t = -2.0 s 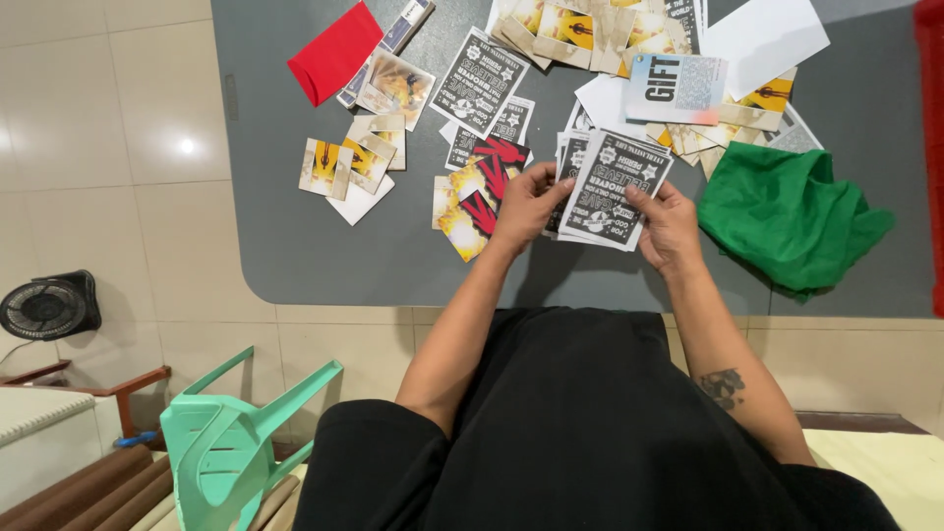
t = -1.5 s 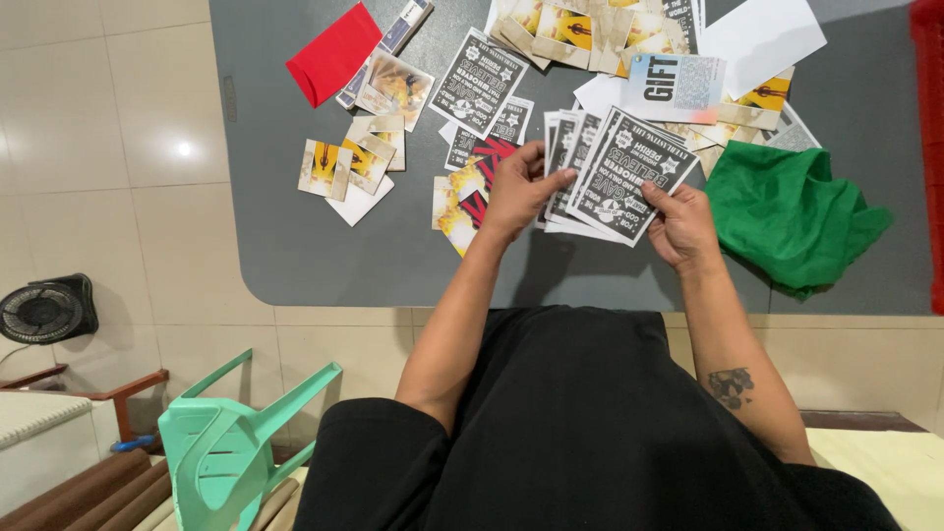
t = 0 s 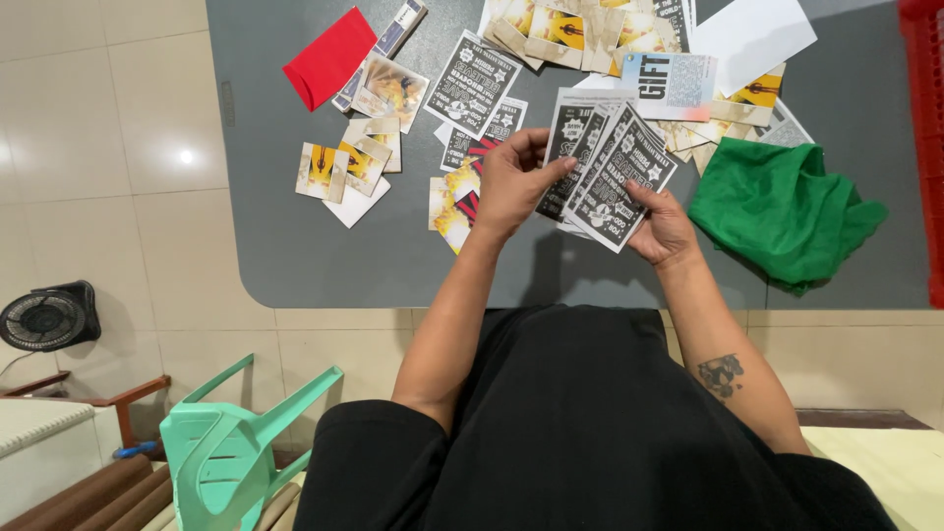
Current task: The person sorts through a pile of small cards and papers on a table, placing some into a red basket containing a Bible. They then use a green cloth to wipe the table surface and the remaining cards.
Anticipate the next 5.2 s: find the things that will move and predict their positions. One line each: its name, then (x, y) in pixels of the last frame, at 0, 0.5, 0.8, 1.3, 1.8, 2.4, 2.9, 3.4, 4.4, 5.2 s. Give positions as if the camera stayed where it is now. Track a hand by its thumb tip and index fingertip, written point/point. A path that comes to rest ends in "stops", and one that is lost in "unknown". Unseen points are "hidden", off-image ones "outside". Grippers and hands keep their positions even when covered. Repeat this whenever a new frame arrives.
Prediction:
stack of black-and-white flyers: (608, 170) (609, 166) (609, 167) (591, 205) (585, 187) (578, 215) (580, 204) (808, 135) outside outside
left hand: (570, 160)/(566, 140) (547, 136)/(558, 146) (570, 151)/(573, 148) (570, 206)/(574, 188) (555, 201)/(560, 179) (562, 219)/(567, 207) (555, 216)/(564, 200) (750, 159)/(755, 141) outside outside
right hand: (630, 182)/(616, 162) (638, 177)/(622, 158) (623, 182)/(617, 159) (600, 217)/(607, 142) (604, 198)/(605, 186) (590, 210)/(590, 208) (598, 215)/(598, 202) (795, 169)/(797, 149) outside outside

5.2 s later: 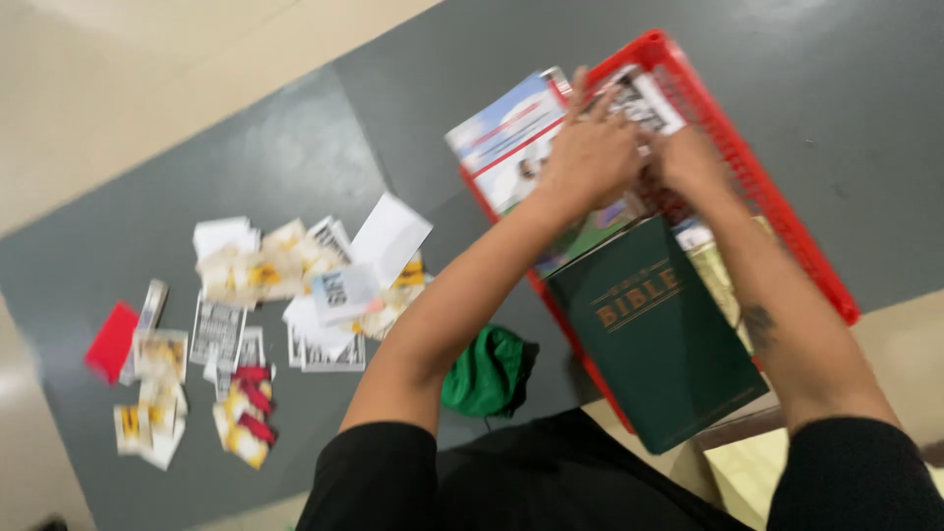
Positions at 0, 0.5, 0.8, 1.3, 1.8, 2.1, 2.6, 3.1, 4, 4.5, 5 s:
stack of black-and-white flyers: (642, 106) (557, 168) hidden hidden hidden hidden hidden hidden hidden hidden hidden
stack of black-and-white flyers: (223, 339) (223, 339) (223, 339) (223, 339) (213, 325) (228, 319) (189, 324) (203, 350) (284, 363) (295, 363) (293, 359)
yellow card with red arrow: (251, 382) (251, 382) (251, 382) (251, 382) (256, 362) (257, 365) (233, 365) hidden hidden hidden hidden
pile of yellow cards with red arrows: (245, 428) (245, 428) (245, 428) (245, 428) (245, 428) (213, 428) (74, 523) stops
left hand: (634, 151)/(629, 136) (498, 328)/(501, 307) (351, 362)/(352, 349) (198, 353)/(178, 366) (206, 355)/(170, 368) (216, 353)/(180, 358) (171, 365)/(171, 348) (147, 388)/(140, 351) (211, 370)/(219, 350) (229, 382)/(237, 361) (231, 386)/(226, 348)
right hand: (648, 135)/(667, 154) (501, 307)/(526, 316) (353, 357)/(368, 349) (280, 354)/(290, 341) (275, 348)/(283, 334) (277, 351)/(282, 337) (238, 349)/(262, 341) (200, 353)/(236, 305) (269, 391)/(275, 368) (282, 375)/(286, 361) (274, 383)/(273, 371)

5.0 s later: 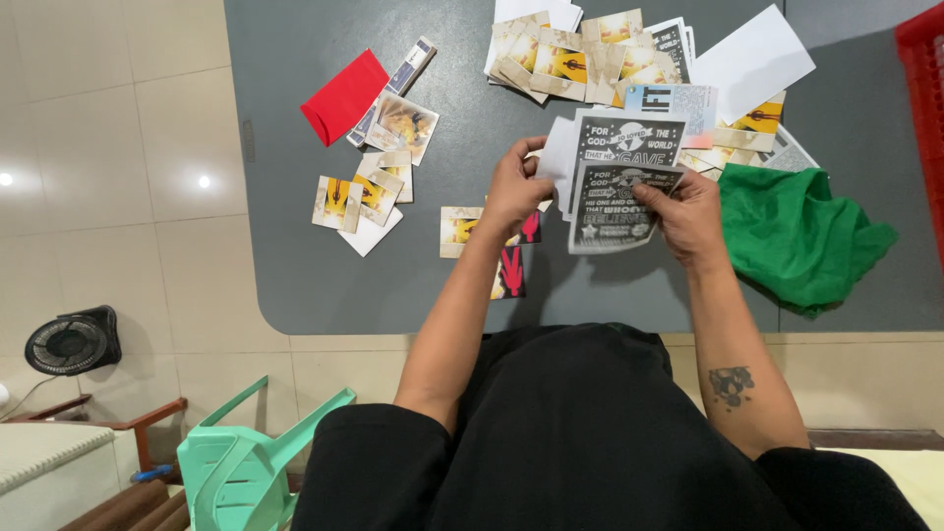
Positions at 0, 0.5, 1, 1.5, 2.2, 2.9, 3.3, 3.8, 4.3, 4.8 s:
stack of black-and-white flyers: (619, 180) (628, 174) (623, 175) (632, 164) (568, 217) (582, 168) (603, 184) (600, 187) (598, 191) (610, 198)
left hand: (555, 184)/(554, 142) (559, 176)/(557, 157) (548, 167)/(549, 157) (545, 169)/(542, 140) (539, 179)/(556, 158) (524, 154)/(523, 140) (536, 166)/(530, 158) (535, 175)/(543, 180) (586, 192)/(582, 172) (591, 175)/(577, 137)
right hand: (638, 189)/(642, 175) (642, 192)/(650, 178) (638, 195)/(645, 184) (652, 189)/(664, 171) (590, 260)/(599, 264) (674, 228)/(658, 205) (617, 192)/(612, 179) (621, 182)/(614, 177) (608, 179)/(603, 177) (629, 188)/(629, 179)

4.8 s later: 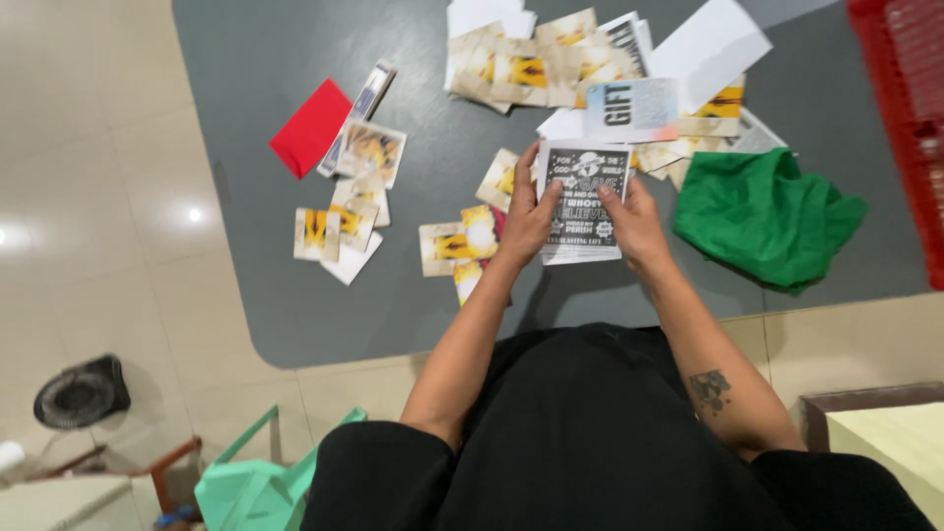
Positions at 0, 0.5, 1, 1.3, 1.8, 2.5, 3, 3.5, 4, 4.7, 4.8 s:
stack of black-and-white flyers: (583, 201) (764, 159) outside outside outside outside hidden hidden hidden hidden hidden
stack of black-and-white flyers: (596, 178) (596, 178) (596, 178) (596, 178) (596, 178) (596, 178) (570, 184) (579, 194) (547, 215) (541, 204) (521, 206)
left hand: (559, 181)/(542, 145) (758, 100)/(759, 69) outside outside outside outside (607, 189)/(574, 165) (595, 221)/(558, 186) (555, 235)/(537, 214) (530, 199)/(520, 193) (510, 196)/(501, 185)
right hand: (599, 189)/(599, 179) (801, 147)/(784, 135) outside outside outside outside (782, 94)/(817, 86) (589, 188)/(571, 157) (564, 210)/(571, 172) (611, 187)/(609, 186) (625, 184)/(620, 179)

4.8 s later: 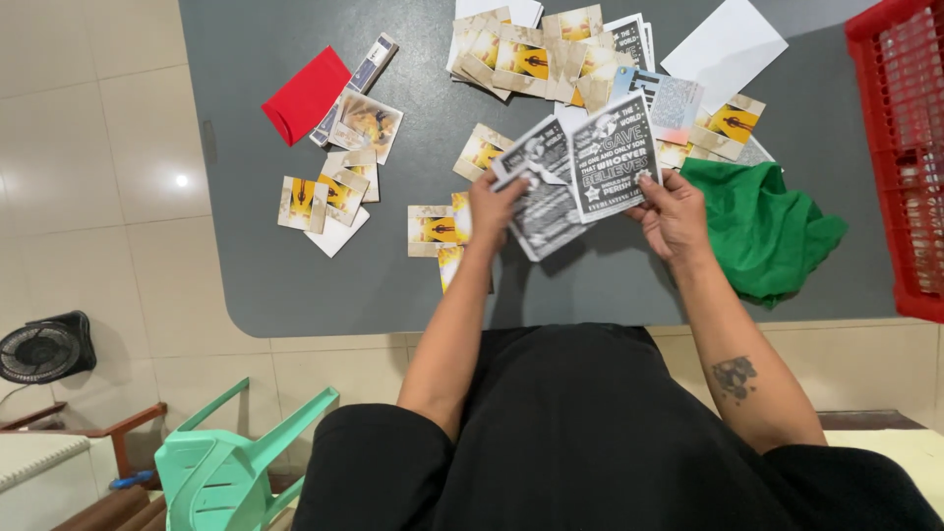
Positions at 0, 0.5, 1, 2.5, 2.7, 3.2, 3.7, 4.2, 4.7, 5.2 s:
stack of black-and-white flyers: (540, 192) (528, 184) (537, 175) (559, 196) (566, 197) (574, 189) (578, 192) (584, 196) (581, 206) (578, 226)
single black-and-white flyer with blank back: (615, 158) (576, 195) (594, 251) (728, 243) (728, 243) (728, 243) (728, 243) (728, 243) (728, 243) (711, 240)
left hand: (526, 181)/(518, 169) (523, 178)/(518, 166) (521, 163)/(520, 155) (551, 179)/(552, 165) (550, 173)/(549, 163) (540, 160)/(543, 156) (556, 168)/(543, 157) (550, 160)/(543, 149) (571, 192)/(568, 170) (562, 211)/(561, 201)
right hand: (646, 178)/(641, 172) (613, 202)/(616, 194) (586, 207)/(607, 181) (585, 167)/(575, 162) (596, 158)/(587, 151) (589, 168)/(594, 149) (608, 168)/(608, 146) (613, 175)/(610, 150) (591, 190)/(602, 157) (730, 235)/(756, 223)

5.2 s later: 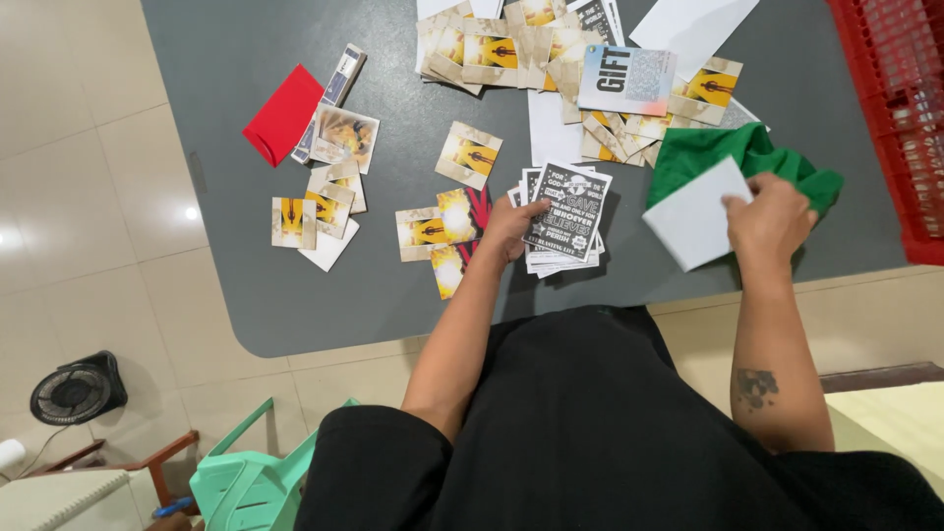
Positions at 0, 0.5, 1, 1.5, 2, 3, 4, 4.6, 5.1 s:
stack of black-and-white flyers: (563, 215) (565, 192) (542, 180) (561, 191) (556, 211) (563, 190) outside outside outside
single black-and-white flyer with blank back: (699, 214) (576, 185) (569, 172) hidden hidden hidden hidden hidden hidden
left hand: (548, 201)/(546, 192) (538, 179)/(553, 178) (511, 161)/(526, 154) (547, 186)/(553, 174) (543, 198)/(543, 184) (542, 204)/(550, 190) outside outside outside
right hand: (721, 207)/(746, 192) (564, 229)/(554, 211) (568, 227)/(557, 205) (594, 162)/(603, 151) (564, 194)/(562, 190) (576, 202)/(585, 177) outside outside outside

